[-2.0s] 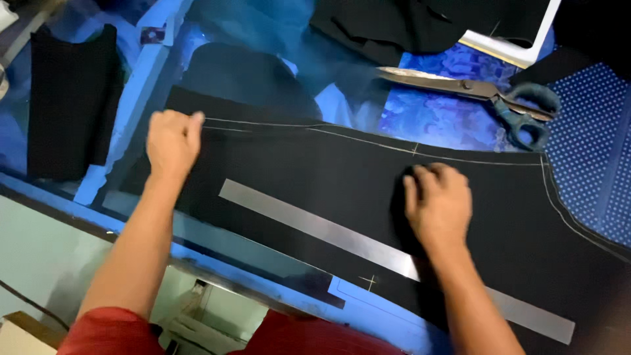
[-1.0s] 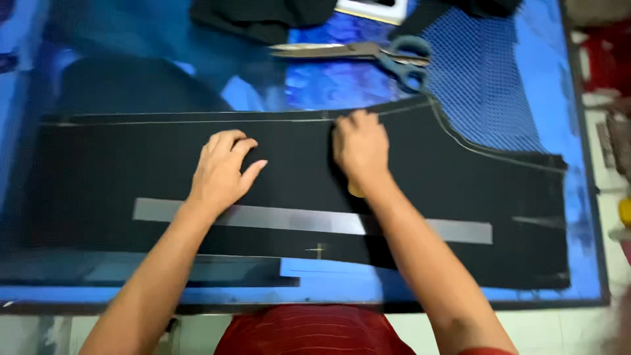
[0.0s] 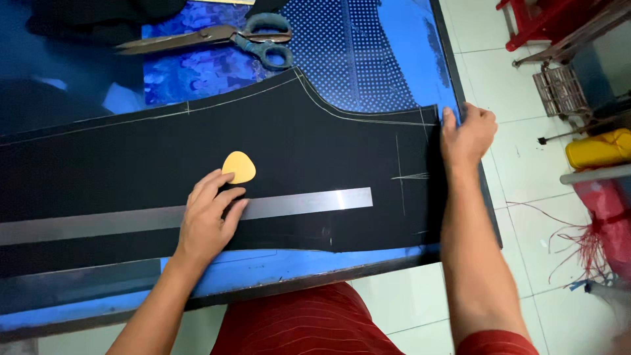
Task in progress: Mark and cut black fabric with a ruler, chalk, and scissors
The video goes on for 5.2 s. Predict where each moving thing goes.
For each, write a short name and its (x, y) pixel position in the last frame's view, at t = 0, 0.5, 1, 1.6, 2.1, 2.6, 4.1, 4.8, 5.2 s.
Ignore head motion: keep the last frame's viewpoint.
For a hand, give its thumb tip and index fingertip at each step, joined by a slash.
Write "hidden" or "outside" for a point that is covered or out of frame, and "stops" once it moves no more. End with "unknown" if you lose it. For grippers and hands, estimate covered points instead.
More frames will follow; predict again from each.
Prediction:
long metal ruler: (177, 217) (177, 217) (208, 216) (193, 117) (163, 149) (163, 149) (123, 168) (351, 248) (364, 197)
yellow tailor's chalk: (239, 168) (239, 168) (239, 168) (239, 168) (239, 168) (239, 168) (334, 137) (454, 99) (501, 182)
left hand: (248, 200)/(247, 189) (282, 212)/(282, 202) (305, 212)/(296, 192) (168, 128)/(164, 119) (200, 172)/(188, 154) outside (120, 168)/(126, 158) (351, 233)/(354, 224) (422, 196)/(412, 187)
right hand: (438, 110)/(453, 107) (412, 121)/(414, 118) (370, 215)/(372, 214) (398, 224)/(396, 221) (406, 230)/(407, 225) (376, 183)/(404, 153) (331, 137)/(326, 132) (454, 97)/(442, 97) (511, 179)/(501, 182)

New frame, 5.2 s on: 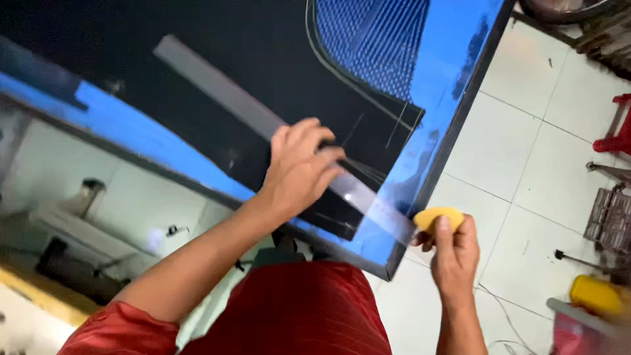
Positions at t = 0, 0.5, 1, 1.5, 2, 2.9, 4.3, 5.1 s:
long metal ruler: (283, 136) (358, 187) (356, 180) (355, 178) (350, 179) (349, 182) (365, 182) (365, 180)
yellow tailor's chalk: (438, 219) (457, 190) (397, 104) (366, 127) (373, 100) (351, 115) (380, 134) (388, 103)
chalk-marked black fabric panel: (232, 79) (232, 79) (273, 99) (274, 102) (273, 105) (273, 105) (273, 105) (281, 105)
left hand: (341, 174)/(338, 160) (373, 193)/(353, 175) (385, 197)/(354, 172) (386, 197)/(354, 172) (386, 197)/(357, 167) (384, 197)/(356, 169) (396, 188)/(340, 163) (398, 190)/(343, 163)
right hand: (446, 220)/(438, 220) (454, 188)/(457, 196) (398, 104)/(404, 102) (365, 126)/(371, 128) (377, 96)/(374, 96) (347, 127)/(343, 114) (382, 126)/(374, 127) (390, 98)/(393, 93)

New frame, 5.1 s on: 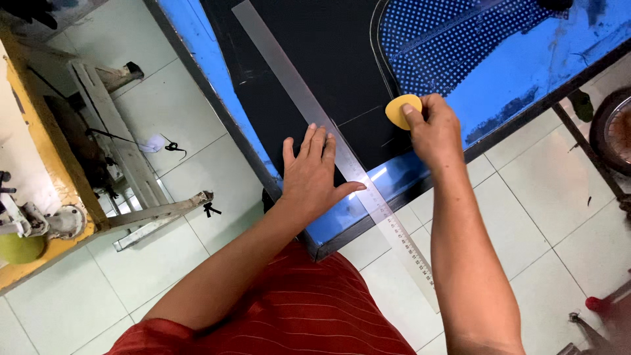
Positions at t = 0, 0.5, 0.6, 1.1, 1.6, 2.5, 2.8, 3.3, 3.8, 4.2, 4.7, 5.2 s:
long metal ruler: (341, 156) (342, 166) (342, 165) (343, 166) (344, 167) (306, 131) (323, 145) (313, 116) (311, 125) (322, 118) (327, 114) (315, 128)
yellow tailor's chalk: (403, 111) (385, 111) (374, 122) (356, 89) (384, 161) (349, 254) (251, 252) (237, 160) (325, 172) (357, 166) (338, 159) (300, 218)
chalk-marked black fabric panel: (315, 69) outside outside outside outside outside outside outside outside outside outside outside
left hand: (366, 187)/(333, 138) (366, 188)/(331, 151) (366, 188)/(331, 152) (366, 187)/(332, 151) (366, 187)/(333, 151) (367, 82)/(389, 60) (381, 110)/(395, 96) (298, 132)/(338, 112) (299, 136)/(341, 116) (302, 131)/(338, 115) (305, 133)/(347, 126) (300, 139)/(348, 118)
right hand: (407, 107)/(413, 106) (387, 110)/(391, 104) (375, 122)/(379, 108) (346, 101)/(347, 82) (391, 164)/(389, 142) (351, 252)/(344, 257) (254, 251)/(255, 253) (237, 164)/(243, 164) (327, 172)/(330, 185) (362, 160)/(359, 172) (333, 159)/(327, 168) (325, 218)/(323, 219)

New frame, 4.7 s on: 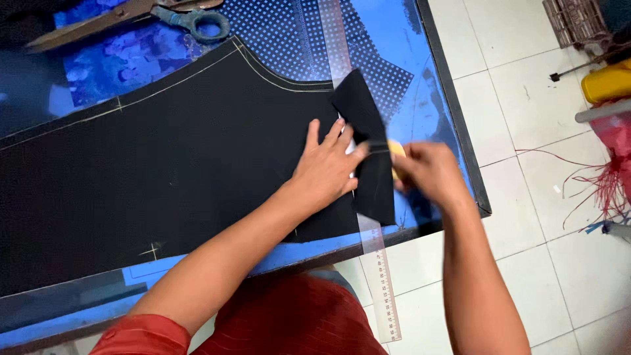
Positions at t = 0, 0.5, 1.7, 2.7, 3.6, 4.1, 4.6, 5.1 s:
long metal ruler: (352, 153) (362, 169) (362, 169) (355, 168) (350, 178) (270, 205) (277, 216) (281, 216)
yellow tailor's chalk: (396, 156) (443, 210) (403, 204) (386, 144) (384, 272) (303, 307) (382, 267) (417, 215)
chalk-marked black fabric panel: (202, 168) (218, 170) (214, 167) (201, 170) (179, 175) (179, 175) (179, 175) (197, 159)
left hand: (359, 180)/(378, 137) (370, 187)/(362, 134) (370, 187)/(387, 125) (342, 177)/(358, 150) (262, 198)/(253, 190) (280, 242)/(274, 197) (288, 251)/(282, 201) (290, 247)/(285, 199)
right hand: (395, 161)/(401, 169) (454, 186)/(450, 188) (397, 183)/(396, 178) (384, 151)/(389, 127) (384, 268)/(382, 269) (303, 303)/(304, 300) (382, 263)/(399, 251) (423, 189)/(425, 191)

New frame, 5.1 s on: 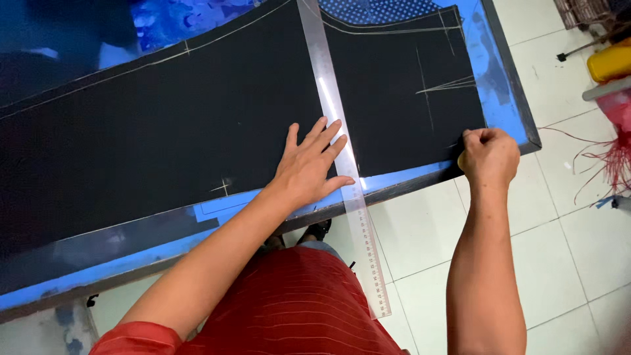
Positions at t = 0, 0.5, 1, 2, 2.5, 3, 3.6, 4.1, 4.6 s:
long metal ruler: (343, 153) (343, 155) (342, 151) (342, 157) (344, 156) (216, 175) (211, 177) (215, 177) (218, 171)
yellow tailor's chalk: (461, 161) (463, 143) (407, 158) (377, 163) (380, 232) (268, 273) (256, 265) (276, 256) (411, 114)
chalk-marked black fabric panel: (242, 118) (242, 118) (239, 118) (239, 118) (239, 118) (239, 118) (239, 118) (239, 118) (256, 120)
left hand: (355, 180)/(345, 138) (352, 180)/(344, 136) (352, 180)/(345, 137) (352, 181)/(344, 138) (352, 176)/(343, 142) (217, 161)/(210, 129) (208, 157)/(193, 106) (209, 162)/(195, 106) (213, 161)/(198, 104)
right hand: (468, 134)/(469, 136) (451, 111)/(457, 122) (407, 147)/(425, 135) (375, 160)/(381, 143) (385, 224)/(376, 226) (274, 270)/(271, 273) (259, 260)/(259, 264) (282, 244)/(282, 249) (411, 106)/(413, 119)

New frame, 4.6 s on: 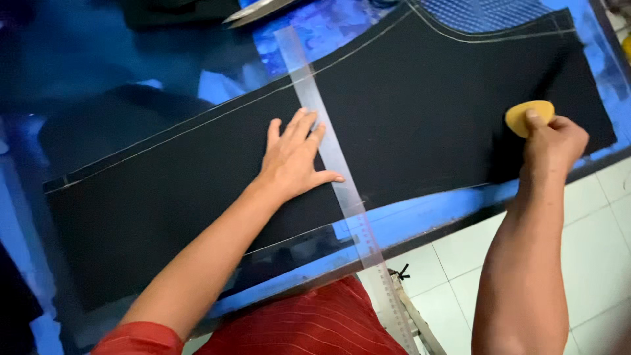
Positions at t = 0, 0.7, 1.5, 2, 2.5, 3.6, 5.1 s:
long metal ruler: (345, 189) (342, 185) (347, 195) (347, 196) (342, 185) (337, 177) (327, 160)
yellow tailor's chalk: (529, 117) (428, 116) (386, 188) (441, 152) (404, 66) (372, 61) (327, 51)
chalk-marked black fabric panel: (340, 133) (278, 152) (278, 152) (278, 152) (267, 158) (268, 166) (262, 168)
right hand: (530, 110)/(532, 122) (430, 111)/(434, 119) (378, 190)/(384, 172) (436, 161)/(440, 146) (408, 73)/(417, 78) (372, 65)/(379, 64) (330, 49)/(332, 50)

